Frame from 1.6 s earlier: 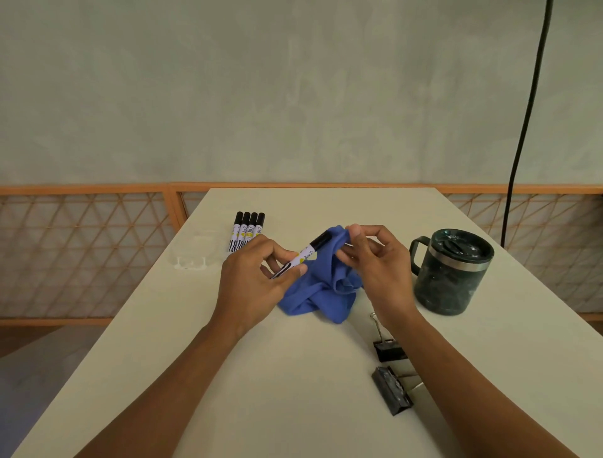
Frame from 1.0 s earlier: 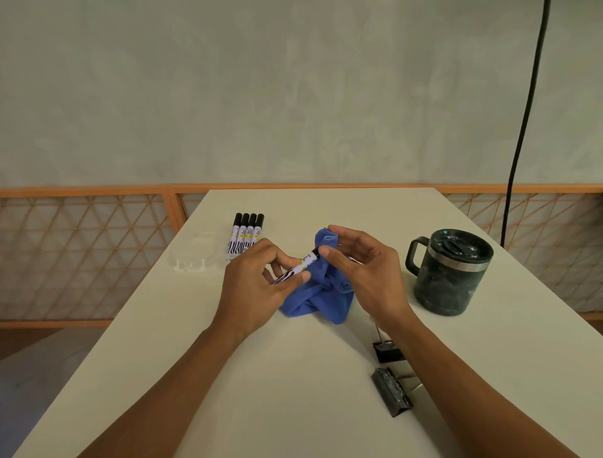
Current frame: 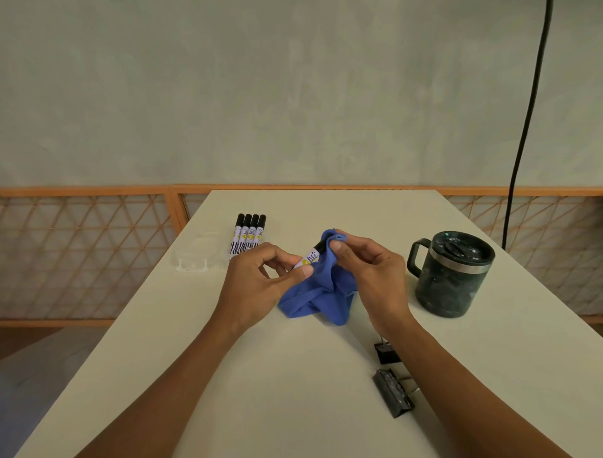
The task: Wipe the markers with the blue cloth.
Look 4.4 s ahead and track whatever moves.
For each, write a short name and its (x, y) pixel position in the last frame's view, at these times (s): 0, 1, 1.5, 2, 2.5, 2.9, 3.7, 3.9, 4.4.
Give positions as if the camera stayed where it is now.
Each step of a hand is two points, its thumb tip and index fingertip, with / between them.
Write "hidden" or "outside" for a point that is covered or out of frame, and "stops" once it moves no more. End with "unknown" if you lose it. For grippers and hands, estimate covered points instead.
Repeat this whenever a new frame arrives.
black-capped white marker: (306, 262) (318, 267) (319, 266) (339, 274) (339, 275) (315, 288) (292, 260) (299, 259) (296, 252)
blue cloth: (323, 286) (329, 288) (327, 290) (321, 279) (321, 271) (324, 291) (306, 291) (304, 295) (300, 291)
left hand: (306, 269)/(298, 266) (305, 276)/(310, 277) (311, 284)/(305, 273) (309, 285)/(310, 250) (324, 294)/(292, 288) (313, 258)/(306, 261) (279, 244)/(275, 238) (286, 251)/(283, 246) (288, 245)/(283, 241)
right hand: (340, 247)/(337, 240) (353, 244)/(350, 240) (343, 240)/(345, 236) (357, 239)/(345, 228) (356, 236)/(352, 227) (331, 252)/(330, 246) (321, 265)/(306, 264) (311, 266)/(311, 265) (309, 263)/(308, 248)

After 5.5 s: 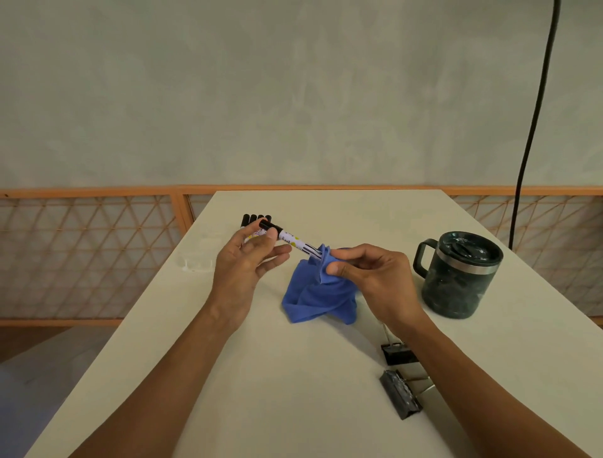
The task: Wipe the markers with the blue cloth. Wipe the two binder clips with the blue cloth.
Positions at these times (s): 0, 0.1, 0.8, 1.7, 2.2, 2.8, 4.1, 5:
black-capped white marker: (294, 242) (295, 240) (289, 241) (286, 233) (261, 221) (269, 236) stops
blue cloth: (319, 293) (319, 292) (308, 292) (310, 292) (310, 292) (310, 292) (330, 279) (336, 276)
black binder clip: (398, 354) (398, 354) (398, 354) (398, 354) (398, 354) (398, 354) (419, 356) (381, 342)
left hand: (272, 234)/(271, 227) (282, 237)/(285, 240) (279, 239)/(288, 234) (287, 238)/(281, 229) (262, 218)/(257, 209) (270, 240)/(265, 231) (401, 349)/(396, 332) (351, 337)/(347, 326)
right hand: (333, 269)/(335, 256) (334, 266)/(337, 256) (321, 268)/(320, 262) (321, 270)/(323, 265) (323, 270)/(325, 267) (324, 270)/(325, 268) (373, 249)/(363, 231) (360, 257)/(353, 240)

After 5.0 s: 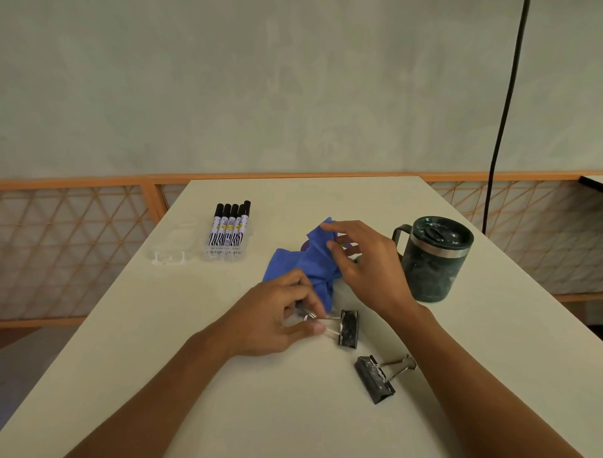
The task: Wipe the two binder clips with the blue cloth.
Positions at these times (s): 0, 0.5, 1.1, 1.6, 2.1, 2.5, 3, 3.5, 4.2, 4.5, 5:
blue cloth: (311, 263) (301, 274) (288, 281) stops
black binder clip: (349, 329) (280, 247) (289, 237) (295, 245) (293, 251) (290, 248) (291, 248) (285, 249) (284, 252) (281, 249) (276, 246)
left hand: (325, 325)/(321, 314) (255, 243)/(255, 240) (262, 241)/(258, 238) (273, 251)/(273, 245) (271, 250)/(274, 249) (267, 251)/(269, 252) (272, 253)/(273, 255) (269, 248)/(272, 247) (270, 255)/(275, 253) (265, 253)/(271, 250) (259, 247)/(266, 245)
right hand: (335, 244)/(327, 227) (335, 228)/(330, 224) (301, 256)/(308, 237) (309, 249)/(310, 242) (306, 247)/(310, 240) (295, 265)/(299, 241) (296, 260)/(301, 243) (300, 246)/(295, 235) (300, 246)/(302, 240) (290, 262)/(296, 238) (287, 263)/(297, 234)

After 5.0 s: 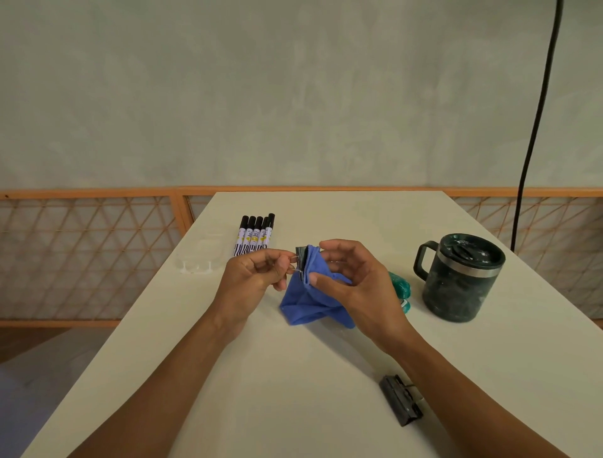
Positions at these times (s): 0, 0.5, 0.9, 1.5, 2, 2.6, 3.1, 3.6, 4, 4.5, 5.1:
black binder clip: (301, 259) (304, 261) (307, 259) (316, 272) (314, 268) (307, 258) (320, 262) (322, 262) (313, 255) (318, 257) (319, 261)
left hand: (284, 260)/(291, 258) (286, 262)/(294, 263) (288, 262)/(294, 262) (292, 266)/(299, 267) (291, 263)/(298, 263) (281, 254)/(289, 253) (295, 263)/(300, 261) (293, 258)/(297, 264) (290, 254)/(292, 251) (299, 261)/(298, 249) (293, 259)/(294, 257)
right hand: (313, 277)/(323, 248) (316, 277)/(322, 253) (314, 274)/(315, 257) (331, 263)/(334, 247) (328, 269)/(330, 248) (318, 282)/(324, 257) (325, 279)/(332, 254) (328, 277)/(339, 256) (351, 252)/(346, 251) (333, 271)/(333, 266) (324, 279)/(329, 261)

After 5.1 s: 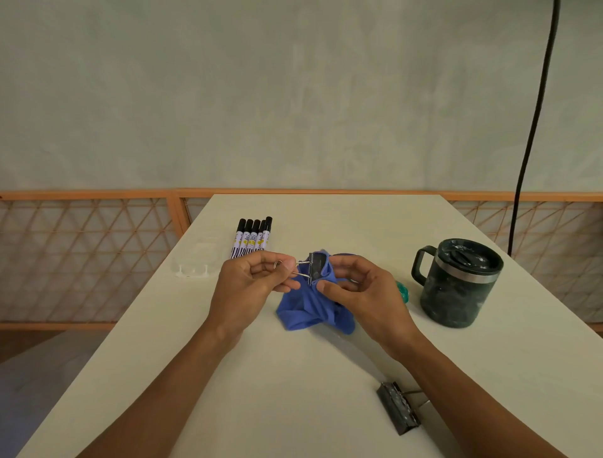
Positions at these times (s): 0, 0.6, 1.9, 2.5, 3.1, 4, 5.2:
black binder clip: (317, 265) (324, 266) (319, 271) (322, 273) (313, 272) (314, 279) (315, 277)
left hand: (290, 264)/(291, 261) (296, 270)/(297, 267) (298, 272)/(301, 270) (301, 273)/(302, 272) (298, 267)/(299, 264) (302, 275)/(303, 272) (304, 271)/(305, 269)
right hand: (321, 284)/(327, 265) (325, 279)/(334, 271) (331, 259)/(333, 271) (337, 256)/(335, 263) (337, 264)/(332, 246) (328, 269)/(323, 255) (327, 276)/(323, 254)

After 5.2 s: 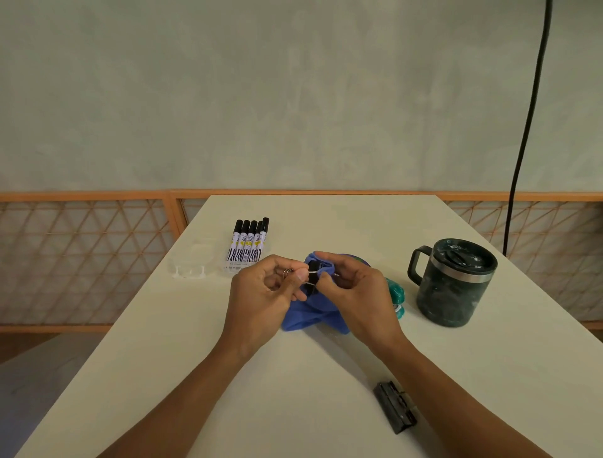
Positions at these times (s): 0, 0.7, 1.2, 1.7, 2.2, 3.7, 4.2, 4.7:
blue cloth: (316, 308) (316, 303) (313, 302) (314, 302) (319, 306) (318, 298) (326, 285) (328, 306)
black binder clip: (312, 278) (315, 276) (310, 266) (315, 263) (319, 280) (318, 262) (302, 272) (318, 295)
left hand: (301, 272)/(301, 270) (296, 267)/(297, 264) (286, 260)/(286, 259) (288, 261)/(288, 259) (294, 274)/(299, 274) (303, 270)/(302, 268) (282, 269)/(284, 268) (302, 285)/(303, 285)
right hand: (324, 277)/(320, 255) (331, 266)/(325, 254) (325, 272)/(319, 265) (324, 268)/(317, 268) (331, 261)/(333, 251) (337, 262)/(336, 258) (375, 243)/(355, 233) (336, 265)/(337, 255)

